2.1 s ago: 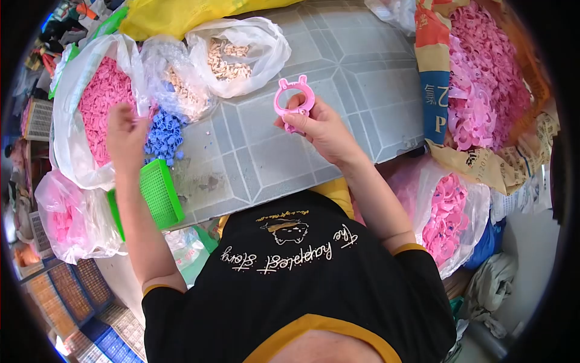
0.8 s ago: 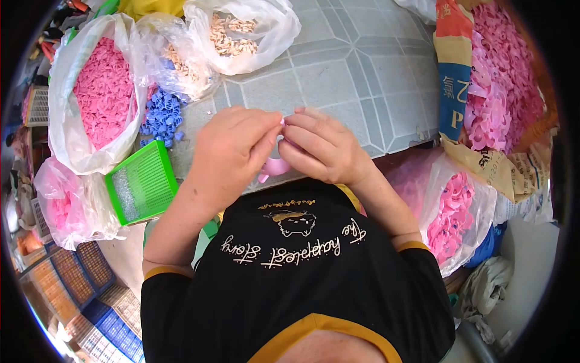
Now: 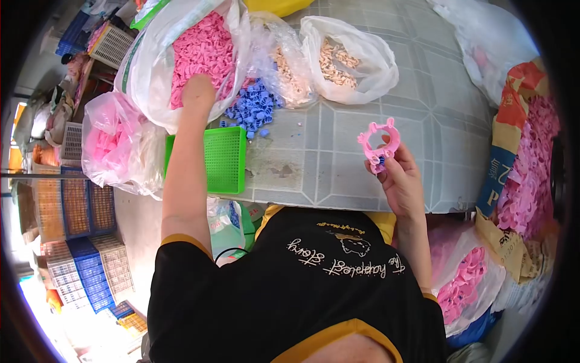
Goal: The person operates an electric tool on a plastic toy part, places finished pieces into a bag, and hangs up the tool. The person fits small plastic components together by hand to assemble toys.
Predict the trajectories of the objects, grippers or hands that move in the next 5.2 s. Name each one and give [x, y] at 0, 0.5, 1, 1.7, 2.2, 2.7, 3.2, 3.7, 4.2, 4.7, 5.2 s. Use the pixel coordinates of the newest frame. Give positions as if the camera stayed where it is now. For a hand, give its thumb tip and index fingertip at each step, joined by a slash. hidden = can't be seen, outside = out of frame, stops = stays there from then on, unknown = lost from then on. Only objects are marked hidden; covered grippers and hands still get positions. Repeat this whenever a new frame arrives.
pink bunny-shaped toy shell: [380, 145] [370, 149] [372, 163] [377, 151] [427, 89] [395, 59] stops
pink bunny-shaped toy shell: hidden hidden hidden hidden hidden hidden hidden [544, 174] [398, 124] [358, 122] [358, 110]
small pink plastic piece: hidden [230, 70] [380, 152] [379, 153] hidden hidden hidden hidden hidden hidden hidden
left hand: [205, 86]/[205, 86] [235, 76]/[233, 68] [360, 152]/[379, 145] [367, 159]/[376, 151] [353, 150]/[357, 141] [351, 181]/[354, 177] [353, 180]/[356, 176] [360, 188]/[362, 186] [304, 136]/[306, 129] [274, 118]/[274, 110] [350, 129]/[352, 122]
right hand: [386, 156]/[382, 135] [380, 162]/[380, 143] [376, 180]/[371, 163] [377, 173]/[376, 159] [433, 104]/[432, 92] [398, 74]/[401, 63] [467, 101]/[478, 92] [544, 174]/[551, 178] [412, 117]/[386, 106] [361, 129]/[352, 108] [357, 134]/[359, 96]

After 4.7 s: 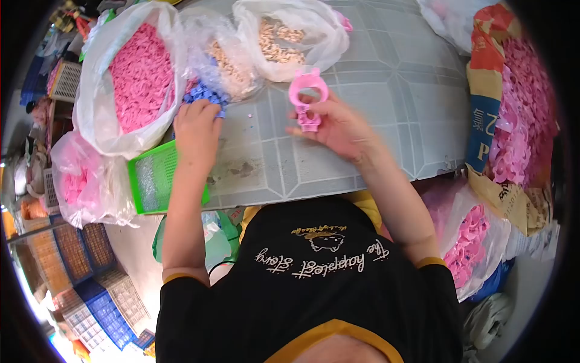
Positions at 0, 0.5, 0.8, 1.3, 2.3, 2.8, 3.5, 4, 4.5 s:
pink bunny-shaped toy shell: [308, 98] [305, 85] [305, 87] [310, 75] [316, 71] [319, 71] [312, 71] [309, 74] [312, 70]
small blue plastic insert: hidden [306, 106] [306, 105] [308, 93] [318, 89] [320, 87] [315, 89] [311, 92] [314, 88]
tiny beige plastic peg: hidden hidden hidden hidden hidden hidden [295, 86] [308, 87] [310, 83]
left hand: [220, 117]/[217, 108] [299, 108]/[300, 100] [301, 106]/[290, 91] [218, 58]/[220, 53] [228, 71]/[227, 67] [227, 73]/[225, 69] [287, 87]/[288, 77] [301, 92]/[304, 80] [304, 87]/[306, 79]
right hand: [312, 106]/[300, 85] [308, 112]/[304, 69] [305, 116]/[301, 72] [315, 92]/[311, 72] [327, 86]/[321, 71] [330, 85]/[322, 70] [330, 86]/[312, 71] [320, 95]/[310, 72] [325, 89]/[317, 74]

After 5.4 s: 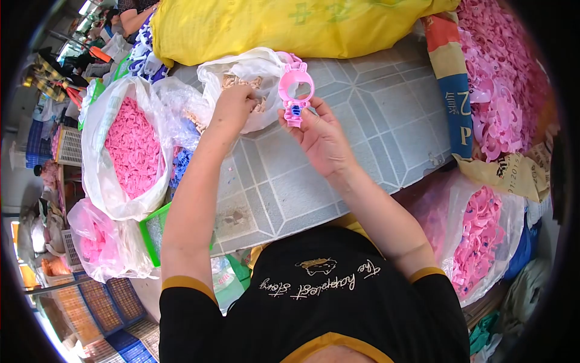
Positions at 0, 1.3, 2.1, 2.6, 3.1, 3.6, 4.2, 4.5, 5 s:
pink bunny-shaped toy shell: [295, 93] [262, 127] [266, 149] [264, 150] [299, 155] [293, 215] [287, 214] [294, 181] [315, 168]
small blue plastic insert: [296, 111] [268, 138] [266, 150] [284, 158] [301, 167] [304, 175] [307, 184] [308, 188] [320, 182]
small pink plastic piece: hidden hidden hidden hidden [168, 152] [296, 180] [293, 182] hidden hidden
left hand: [251, 99]/[254, 95] [258, 130]/[260, 121] [258, 144]/[263, 133] [147, 159]/[147, 154] [176, 158]/[169, 151] [286, 186]/[289, 173] [287, 188]/[288, 180] [199, 151]/[197, 142] [188, 165]/[185, 159]
right hand: [305, 108]/[303, 99] [281, 123]/[262, 124] [274, 134]/[261, 137] [263, 156]/[261, 153] [294, 173]/[295, 153] [309, 212]/[304, 205] [301, 209]/[292, 199] [300, 194]/[296, 168] [323, 182]/[317, 153]

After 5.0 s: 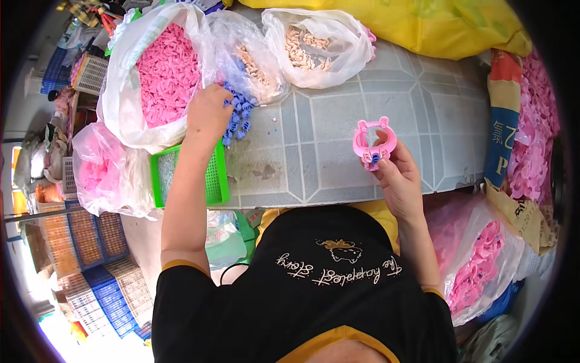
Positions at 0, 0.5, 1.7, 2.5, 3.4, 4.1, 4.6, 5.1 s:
pink bunny-shaped toy shell: [374, 143] [378, 143] [352, 170] [357, 138] [422, 74] [420, 70] [383, 35] [375, 36]
large yellow sack: [417, 23] [417, 23] [417, 23] [417, 23] outside outside [385, 7] [385, 7]
small pink plastic piece: hidden hidden [363, 158] [372, 131] hidden hidden hidden hidden
left hand: [228, 104]/[227, 97] [190, 86]/[189, 82] [350, 162]/[362, 152] [357, 140]/[363, 121] [419, 46]/[430, 51] [400, 8]/[410, 2] [371, 19]/[367, 14] [352, 79]/[349, 74]
right hand: [379, 160]/[379, 129] [388, 154]/[380, 135] [362, 184]/[357, 169] [378, 153]/[377, 138] [428, 86]/[436, 81] [424, 81]/[433, 76] [390, 44]/[394, 38] [393, 53]/[401, 43]

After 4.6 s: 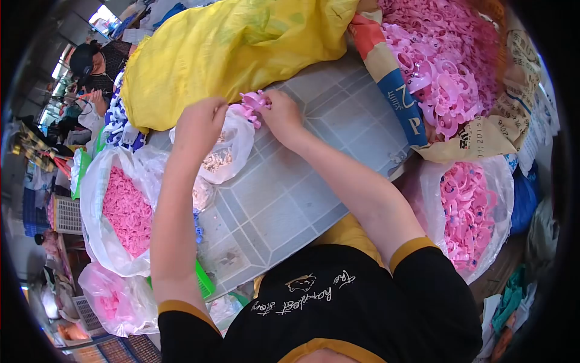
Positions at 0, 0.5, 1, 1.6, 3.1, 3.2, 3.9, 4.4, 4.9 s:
pink bunny-shaped toy shell: hidden hidden hidden [329, 120] [236, 178] [237, 170] [235, 156] [225, 166] [230, 173]
small blue plastic insert: hidden hidden hidden hidden [241, 191] [242, 185] [240, 169] [235, 177] [237, 179]
left hand: [224, 110]/[223, 105] [232, 170]/[231, 165] [259, 220]/[258, 214] [184, 219]/[181, 216] [240, 187]/[221, 185] [233, 183]/[216, 180] [208, 159]/[206, 150] [226, 176]/[223, 169] [227, 177]/[226, 170]
right hand: [262, 106]/[264, 97] [265, 114]/[268, 100] [436, 92]/[456, 90] [349, 114]/[330, 113] [242, 194]/[228, 174] [241, 187]/[230, 167] [244, 168]/[239, 150] [242, 169]/[232, 159] [242, 161]/[228, 169]

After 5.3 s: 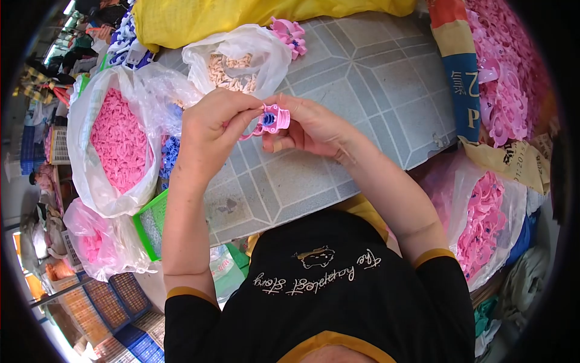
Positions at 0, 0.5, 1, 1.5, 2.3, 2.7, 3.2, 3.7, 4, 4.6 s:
pink bunny-shaped toy shell: [263, 121] [268, 118] [267, 125] [251, 122] [253, 101] [253, 98] [252, 100] [252, 99] [252, 101] [258, 114]
small blue plastic insert: [268, 119] [272, 118] [269, 124] [261, 137] [260, 117] [262, 117] [259, 119] [257, 118] [259, 120] hidden
tiny beige plastic peg: hidden hidden hidden hidden [188, 105] [237, 109] [248, 114] [246, 113] hidden hidden
left hand: [253, 114]/[259, 104] [253, 114]/[254, 107] [254, 126]/[260, 115] [168, 109]/[170, 101] [187, 111]/[191, 102] [236, 116]/[232, 107] [242, 120]/[239, 114] [240, 122]/[236, 112] [250, 127]/[247, 114] [131, 144]/[130, 139]
right hand: [276, 94]/[256, 112] [282, 86]/[257, 112] [275, 102]/[256, 116] [263, 134]/[249, 126] [268, 106]/[254, 104] [268, 105]/[255, 99] [267, 111]/[255, 100] [266, 112]/[254, 98] [268, 113]/[256, 101] [260, 126]/[261, 115]

